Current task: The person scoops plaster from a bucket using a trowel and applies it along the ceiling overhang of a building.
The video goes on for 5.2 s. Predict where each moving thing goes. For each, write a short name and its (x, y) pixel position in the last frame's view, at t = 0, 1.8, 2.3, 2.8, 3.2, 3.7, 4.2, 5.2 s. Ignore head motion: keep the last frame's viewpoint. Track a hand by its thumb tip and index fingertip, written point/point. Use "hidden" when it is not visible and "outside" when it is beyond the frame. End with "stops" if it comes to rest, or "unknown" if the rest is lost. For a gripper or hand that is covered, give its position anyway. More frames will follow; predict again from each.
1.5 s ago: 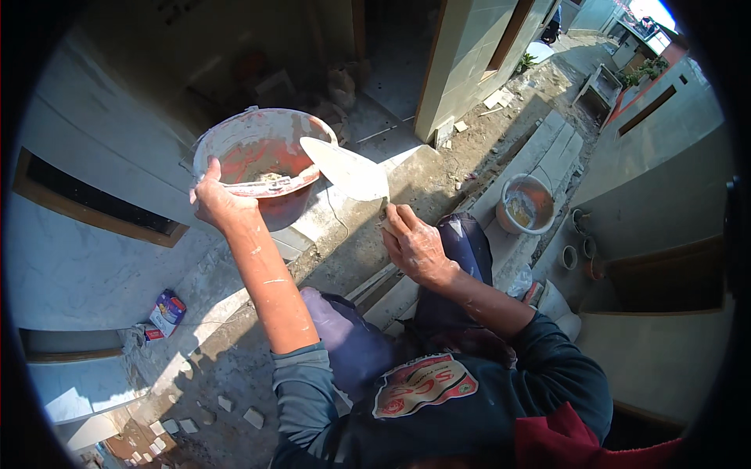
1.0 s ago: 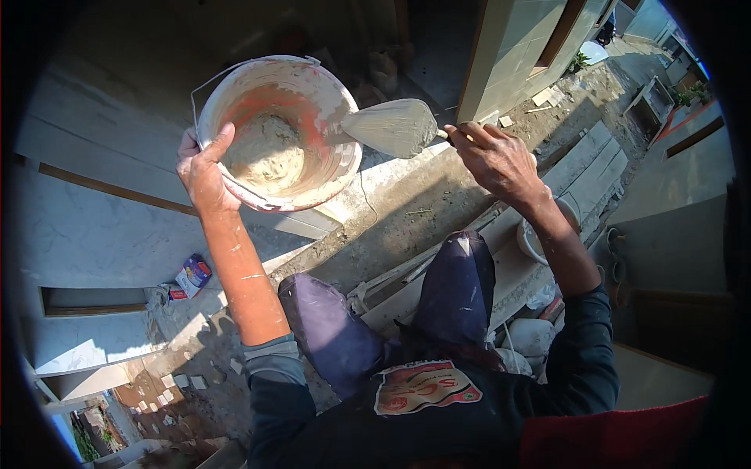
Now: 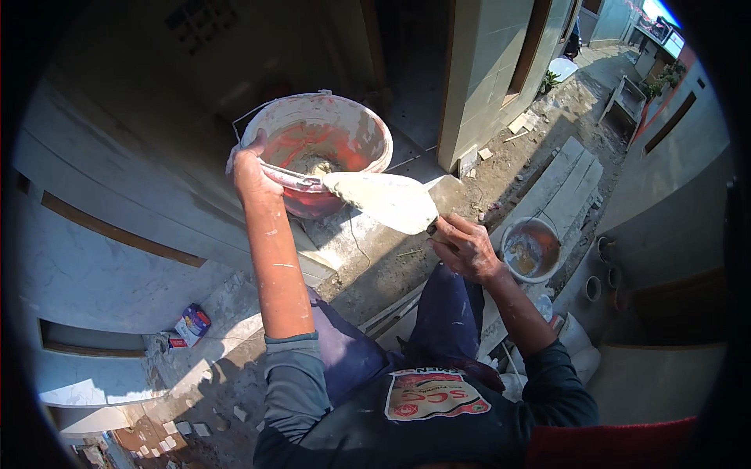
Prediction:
red plaster-stained bucket: (315, 155) (300, 175) (296, 174) (303, 192) (316, 183) (318, 185) (323, 178) (307, 158)
pointed trowel with wooden handle: (393, 203) hidden hidden hidden (396, 130) (343, 150) (331, 182) (368, 202)
left hand: (257, 127)/(256, 127) (212, 145)/(228, 131) (219, 149)/(218, 145) (219, 175)/(223, 177) (248, 171)/(249, 158) (279, 189)/(271, 184) (279, 199)/(264, 177) (254, 149)/(248, 147)

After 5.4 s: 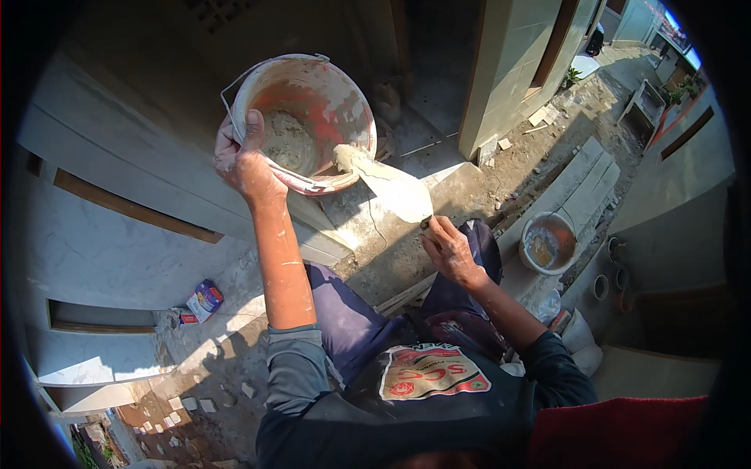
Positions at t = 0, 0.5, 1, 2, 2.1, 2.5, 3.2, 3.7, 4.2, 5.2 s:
red plaster-stained bucket: (305, 124) (308, 119) (328, 111) (350, 12) outside outside (337, 57) (335, 66) (352, 15) (380, 4)
pointed trowel with wooden handle: (397, 191) (384, 168) (423, 38) hidden hidden hidden hidden hidden hidden hidden
left hand: (253, 112)/(244, 111) (276, 99)/(265, 116) (247, 102)/(258, 104) outside outside unknown
right hand: (423, 238)/(426, 217) (437, 198)/(432, 179) (474, 106)/(476, 75) unknown

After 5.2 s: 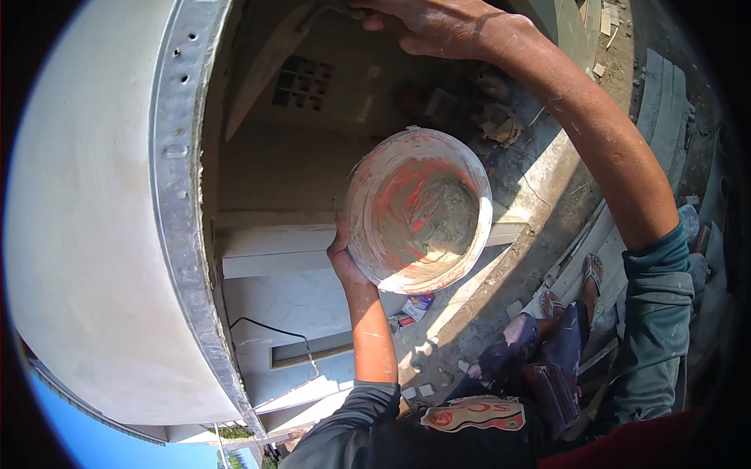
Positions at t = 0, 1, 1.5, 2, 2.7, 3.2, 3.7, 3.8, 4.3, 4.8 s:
red plaster-stained bucket: (418, 211) (413, 219) (409, 218) (412, 221) (400, 227) (403, 218) (427, 183) (385, 221) (392, 252) (413, 212)
pointed trowel with wooden handle: (279, 49) (298, 78) (277, 38) (247, 58) outside outside (226, 330) (261, 250) (226, 151) outside
left hand: (335, 222)/(353, 199) (329, 227)/(352, 209) (328, 226)/(352, 206) (333, 228)/(354, 209) (330, 233)/(351, 215) (334, 223)/(355, 204) (351, 221)/(369, 200) (344, 222)/(360, 200) (331, 237)/(341, 217) (335, 219)/(353, 199)
right hand: (395, 27)/(368, 9) (414, 43)/(397, 31) (387, 20)/(382, 8) (366, 29)/(350, 21) outside (456, 7)/outside (415, 314)/(396, 263) (448, 265)/(415, 201) (433, 138)/(393, 77) (587, 33)/outside

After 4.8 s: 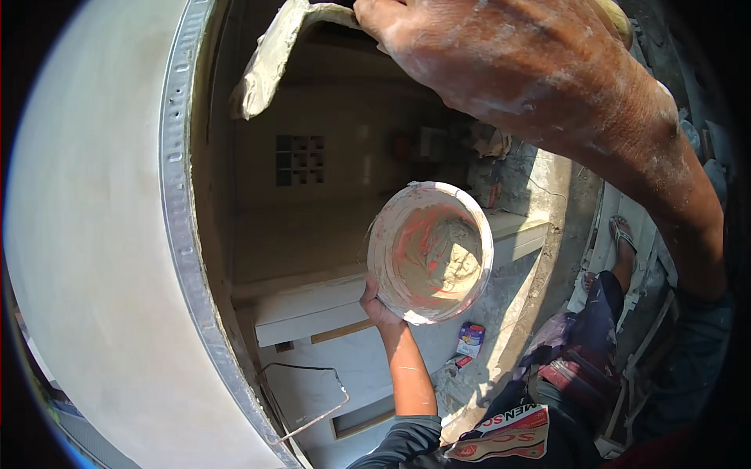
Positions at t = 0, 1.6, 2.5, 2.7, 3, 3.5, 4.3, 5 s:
red plaster-stained bucket: (431, 252) (401, 159) (399, 182) (388, 227) (415, 198) (419, 183) (414, 196) (445, 207)
pointed trowel with wooden handle: (275, 49) outside (210, 23) (187, 93) (399, 138) (514, 229) (552, 224) (528, 251)
left hand: (363, 279)/(375, 257) (315, 197)/(335, 170) (320, 211)/(339, 186) (320, 211)/(337, 184) (329, 220)/(337, 186) (374, 209)/(359, 185) (372, 220)/(372, 202) (403, 208)/(392, 184)
right hand: (485, 53)/(444, 3) (435, 16)/outside (477, 56)/outside (452, 94)/(382, 17) (531, 186)/(536, 144) (555, 246)/(559, 274) (583, 266)/(587, 241) (580, 278)/(570, 252)

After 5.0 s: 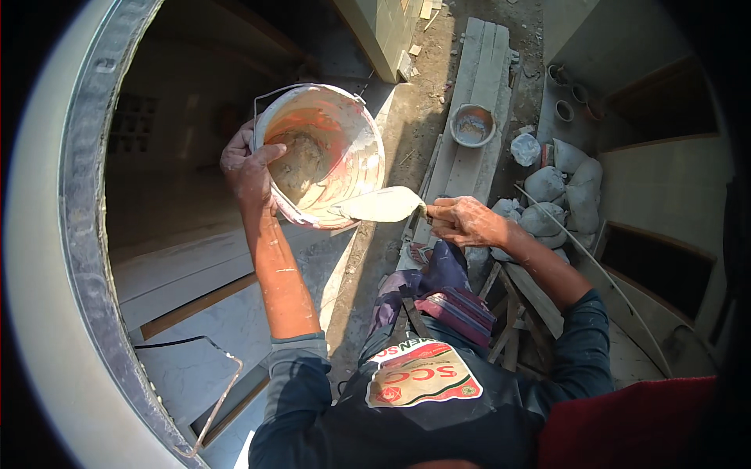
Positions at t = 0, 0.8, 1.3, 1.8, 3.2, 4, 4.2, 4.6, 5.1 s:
red plaster-stained bucket: (318, 156) (295, 151) (288, 159) (314, 164) (302, 135) (307, 157) (304, 149) (309, 166) (322, 165)
pointed trowel with wooden handle: (387, 205) (383, 188) (354, 74) outside hidden (250, 71) (266, 82) (286, 96) (325, 130)
left hand: (276, 152)/(268, 127) (244, 163)/(239, 151) (239, 189)/(230, 166) (285, 181)/(285, 167) (268, 159)/(260, 148) (283, 174)/(277, 172) (284, 163)/(277, 163) (286, 162)/(286, 165) (311, 169)/(296, 162)
right hand: (439, 228)/(427, 207) (433, 219)/(433, 199) (438, 138)/(431, 91) outside unknown

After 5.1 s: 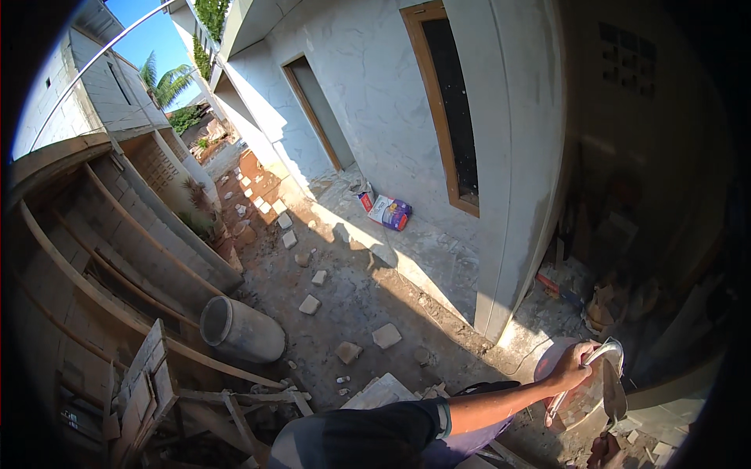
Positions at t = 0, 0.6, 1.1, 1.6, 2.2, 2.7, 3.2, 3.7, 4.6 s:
red plaster-stained bucket: (581, 387) (575, 394) (578, 400) (557, 416) (542, 443) (563, 450) (557, 455) (573, 424) (573, 415)
pointed trowel with wooden handle: (614, 396) (611, 404) (631, 418) (644, 421) (625, 415) (653, 425) (653, 430) (657, 435) (651, 435)
left hand: (584, 370)/(598, 350) (581, 378)/(598, 352) (580, 381)/(591, 363) (570, 400)/(581, 391) (563, 423)/(573, 419) (556, 435)/(571, 421) (572, 438)/(580, 422) (586, 410)/(598, 399) (581, 398)/(589, 389)
right hand: (599, 442)/(602, 435) (591, 448)/(590, 444) (598, 457)/(598, 452) (601, 456)/(608, 445) (589, 456)/(597, 446) (599, 462)/(611, 451) (615, 461)/(630, 452) (621, 465)/(625, 458) outside/(612, 459)

